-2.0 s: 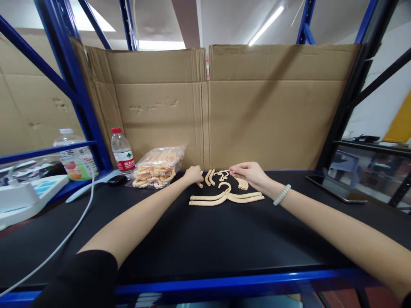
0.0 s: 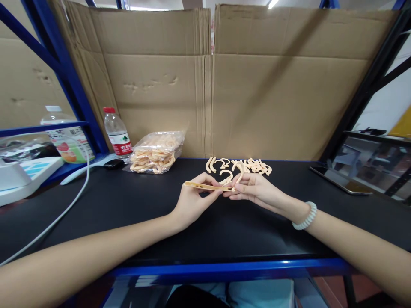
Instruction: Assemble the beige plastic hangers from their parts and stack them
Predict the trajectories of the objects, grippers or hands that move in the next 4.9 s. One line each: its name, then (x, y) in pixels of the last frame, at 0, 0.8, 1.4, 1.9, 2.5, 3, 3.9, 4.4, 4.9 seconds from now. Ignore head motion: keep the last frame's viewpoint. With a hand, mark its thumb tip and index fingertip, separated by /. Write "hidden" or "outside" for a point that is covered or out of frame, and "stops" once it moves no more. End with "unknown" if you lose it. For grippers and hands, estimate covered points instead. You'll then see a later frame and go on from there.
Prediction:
beige plastic hanger arm: (207, 187) (215, 194) (212, 185) (209, 182) (207, 178) (204, 182) stops
beige plastic hanger hook: (238, 169) (239, 173) (238, 173) (238, 171) (238, 172) (223, 174) (224, 174) (223, 175) (218, 180)
beige plastic hanger arm: hidden hidden hidden hidden hidden (245, 166) (246, 163) (238, 158) (242, 165)
left hand: (223, 190)/(218, 189) (225, 195)/(223, 193) (225, 192)/(225, 190) (227, 193)/(221, 189) (227, 191)/(219, 184) (228, 196)/(227, 194) (228, 194)/(224, 191) stops
right hand: (235, 186)/(233, 187) (231, 191)/(230, 189) (231, 190)/(231, 189) (229, 188)/(232, 188) (230, 185)/(231, 188) (248, 159)/(246, 161) (251, 152)/(248, 155) (239, 169)/(238, 165) (234, 182)/(233, 174)

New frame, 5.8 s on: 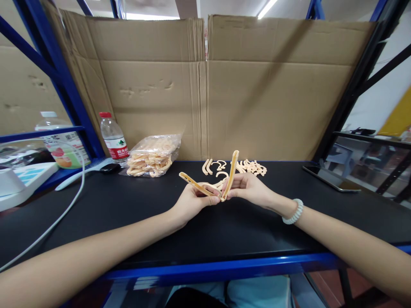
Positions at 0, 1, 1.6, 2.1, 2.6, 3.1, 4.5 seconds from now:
beige plastic hanger arm: (198, 187) (196, 179) (197, 176) (206, 198) (206, 191) stops
beige plastic hanger hook: (217, 186) (217, 174) (215, 163) (226, 178) (224, 176) (223, 175) (219, 175)
beige plastic hanger arm: (231, 177) (231, 170) (240, 181) (242, 196) (241, 190) (233, 190) (236, 189)
left hand: (223, 201)/(220, 197) (222, 191)/(217, 189) (203, 171)/(197, 171) (200, 200)/(198, 196) (200, 191)/(196, 190) (205, 193)/(211, 181) (202, 190)/(209, 182)
right hand: (226, 199)/(223, 192) (222, 193)/(222, 186) (248, 182)/(250, 177) (250, 196)/(252, 193) (248, 188)/(248, 187) (233, 187)/(225, 178) (235, 182)/(230, 176)

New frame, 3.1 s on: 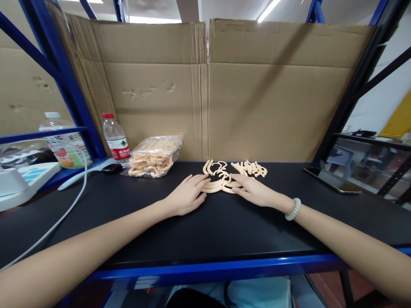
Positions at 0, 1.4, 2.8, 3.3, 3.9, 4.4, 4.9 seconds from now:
left hand: (206, 193)/(212, 182) (203, 190)/(210, 183) (199, 183)/(203, 181) (199, 182)/(203, 181) (205, 166)/(206, 164) (206, 163)/(204, 162) (205, 165)/(203, 162)
right hand: (234, 188)/(226, 178) (236, 183)/(231, 177) (242, 175)/(238, 174) (243, 175)/(238, 174) (230, 165)/(226, 165) (224, 168)/(222, 168) (230, 167)/(222, 168)

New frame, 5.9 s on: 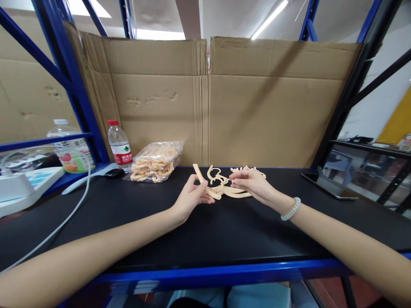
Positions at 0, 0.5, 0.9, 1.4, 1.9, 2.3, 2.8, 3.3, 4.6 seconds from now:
beige plastic hanger arm: (204, 183) (202, 186) (202, 192) (206, 195) (207, 198) (205, 193) (201, 184) (201, 183) (197, 183)
beige plastic hanger hook: (234, 172) (234, 168) (234, 178) (230, 180) (231, 181) (232, 182) (228, 177) (219, 180) (215, 180)
beige plastic hanger arm: hidden hidden (238, 174) (238, 174) (238, 174) (238, 174) (238, 174) (238, 175) (228, 170)
left hand: (211, 180)/(204, 182) (219, 197)/(207, 184) (220, 201)/(210, 195) (219, 202)/(216, 199) (219, 202)/(216, 200) (221, 203)/(219, 199) (217, 193)/(208, 187) (221, 198)/(213, 191) (220, 195)/(217, 192)
right hand: (232, 181)/(231, 179) (233, 185)/(233, 174) (227, 196)/(227, 193) (225, 200)/(224, 199) (223, 199)/(225, 196) (223, 199)/(227, 196) (224, 190)/(222, 192) (234, 174)/(231, 174) (236, 174)/(236, 169)

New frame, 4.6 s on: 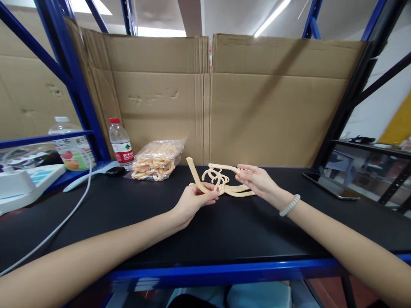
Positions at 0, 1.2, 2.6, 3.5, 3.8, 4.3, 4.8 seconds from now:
beige plastic hanger arm: (198, 181) (199, 187) (204, 187) (207, 198) stops
beige plastic hanger hook: (217, 179) (214, 190) (225, 173) (222, 180) stops
beige plastic hanger arm: (229, 169) (231, 180) (245, 187) (243, 198) stops
left hand: (221, 194)/(218, 191) (222, 205)/(217, 200) (205, 187)/(201, 185) (202, 198)/(203, 196) (202, 198)/(204, 198) (203, 198)/(206, 197) (204, 195)/(207, 195)
right hand: (237, 173)/(237, 168) (224, 199)/(221, 189) (249, 192)/(252, 187) (251, 200)/(253, 197) (252, 200)/(254, 197) (255, 199)/(255, 195) (250, 196)/(256, 192)

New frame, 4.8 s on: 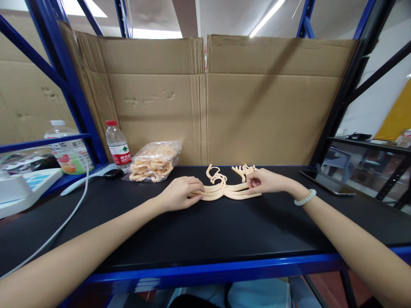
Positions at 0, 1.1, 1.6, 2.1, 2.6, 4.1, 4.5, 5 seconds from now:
beige plastic hanger arm: (208, 172) (208, 172) (208, 172) (208, 172) (206, 172) (203, 192) (203, 194) (207, 198)
beige plastic hanger hook: (216, 170) (216, 170) (216, 170) (214, 168) (215, 165) (235, 180) (233, 176) (229, 178)
left hand: (202, 195)/(205, 195) (197, 187)/(199, 188) (200, 175)/(202, 175) (210, 171)/(205, 170) (207, 175)/(205, 169) (218, 199)/(211, 194) (218, 200)/(213, 196) (219, 201)/(216, 200)
right hand: (248, 194)/(253, 191) (246, 180)/(250, 182) (237, 170)/(235, 171) (216, 170)/(213, 172) (217, 164)/(216, 165) (230, 191)/(230, 187) (229, 192)/(227, 193) (226, 194)/(227, 195)

